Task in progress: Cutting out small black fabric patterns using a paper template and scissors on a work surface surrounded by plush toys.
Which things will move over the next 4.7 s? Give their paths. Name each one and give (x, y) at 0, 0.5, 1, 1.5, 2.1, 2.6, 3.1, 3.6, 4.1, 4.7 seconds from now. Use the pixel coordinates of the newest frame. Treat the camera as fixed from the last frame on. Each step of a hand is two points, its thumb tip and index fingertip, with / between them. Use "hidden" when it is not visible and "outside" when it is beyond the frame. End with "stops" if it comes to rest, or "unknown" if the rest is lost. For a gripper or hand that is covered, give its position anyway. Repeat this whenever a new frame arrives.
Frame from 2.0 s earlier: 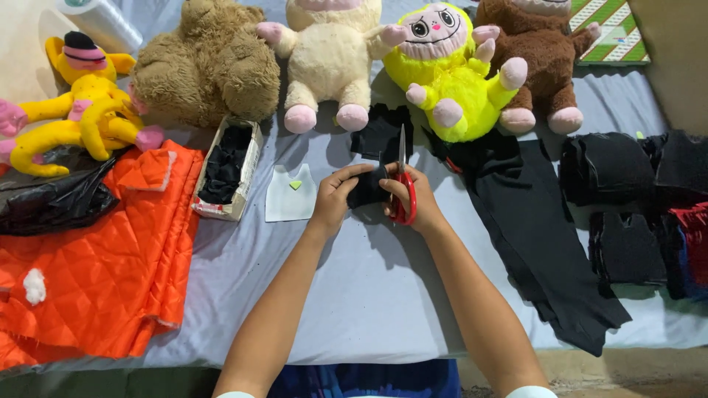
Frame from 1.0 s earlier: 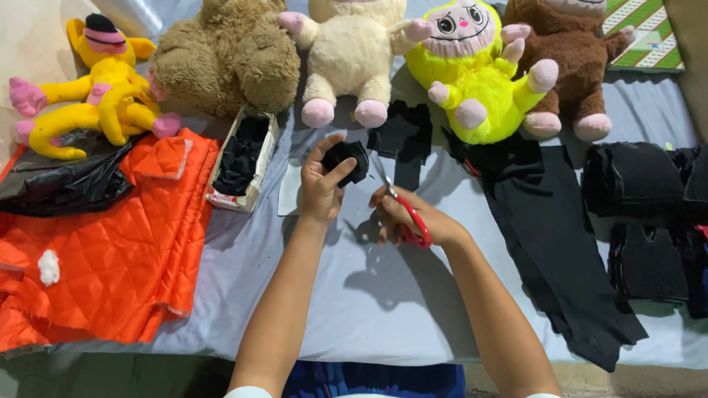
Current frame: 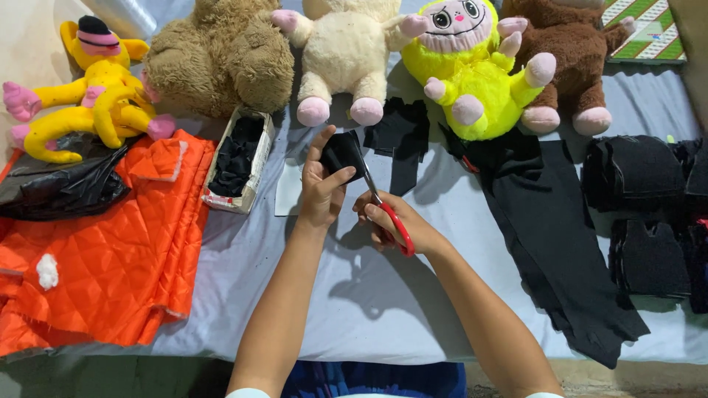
red-handled scissors: (382, 203) (381, 203) (385, 199) (385, 199) (385, 199) (385, 199) (385, 199) (386, 200) (386, 198) (422, 175)
small black fabric piece: (343, 156) (341, 153) (347, 155) (348, 155) (346, 155) (346, 155) (346, 154) (345, 155) (344, 153) (378, 177)
left hand: (355, 169)/(332, 127) (360, 170)/(331, 125) (367, 176)/(339, 130) (368, 175)/(339, 128) (366, 176)/(338, 128) (367, 176)/(338, 127) (366, 175)/(336, 127) (365, 175)/(335, 127) (363, 173)/(333, 126) (389, 200)/(386, 148)
right hand: (366, 206)/(356, 213) (367, 206)/(355, 213) (367, 200)/(361, 209) (366, 196)/(366, 213) (367, 199)/(365, 213) (365, 199)/(370, 216) (364, 198)/(370, 219) (365, 201)/(367, 218) (367, 202)/(368, 220) (395, 177)/(398, 175)

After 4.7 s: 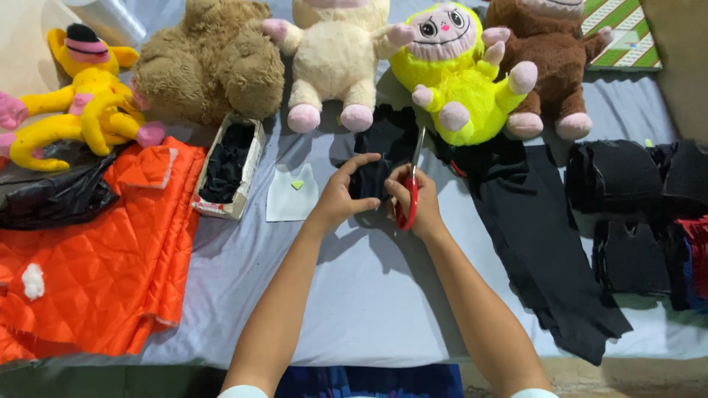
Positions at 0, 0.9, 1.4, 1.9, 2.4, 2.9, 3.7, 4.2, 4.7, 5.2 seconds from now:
small black fabric piece: (368, 181) (368, 179) (368, 178) (367, 174) (368, 178) (368, 176) (370, 184) (372, 182) (371, 184) (351, 174)
left hand: (380, 204)/(376, 153) (381, 200)/(376, 156) (379, 193)/(376, 154) (377, 188)/(374, 151) (375, 186)/(374, 152) (376, 186)/(375, 152) (373, 179)/(377, 163) (361, 169)/(374, 158) (364, 173)/(380, 163) (342, 162)/(352, 138)
right hand: (385, 181)/(388, 180) (384, 176)/(386, 174) (385, 173)/(386, 171) (386, 171)/(388, 160) (383, 175)/(386, 161) (382, 178)/(385, 161) (384, 181)/(389, 160) (384, 180)/(389, 159) (385, 181)/(388, 160) (382, 184)/(383, 165)

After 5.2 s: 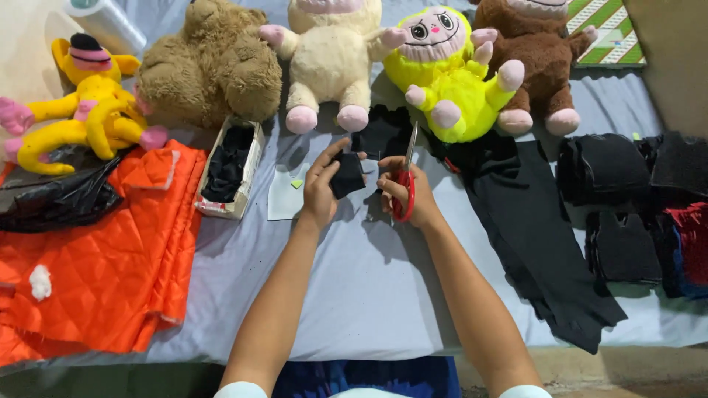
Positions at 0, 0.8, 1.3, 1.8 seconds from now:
red-handled scissors: (406, 172) (399, 177) (395, 186) (382, 205)
small black fabric piece: (347, 174) (361, 181) (339, 170) (334, 163)
left hand: (339, 162)/(347, 139) (365, 177)/(363, 147) (342, 162)/(343, 144) (346, 168)/(336, 139)
right hand: (378, 183)/(379, 164) (375, 183)/(377, 181) (381, 182)/(371, 196) (366, 204)/(372, 223)

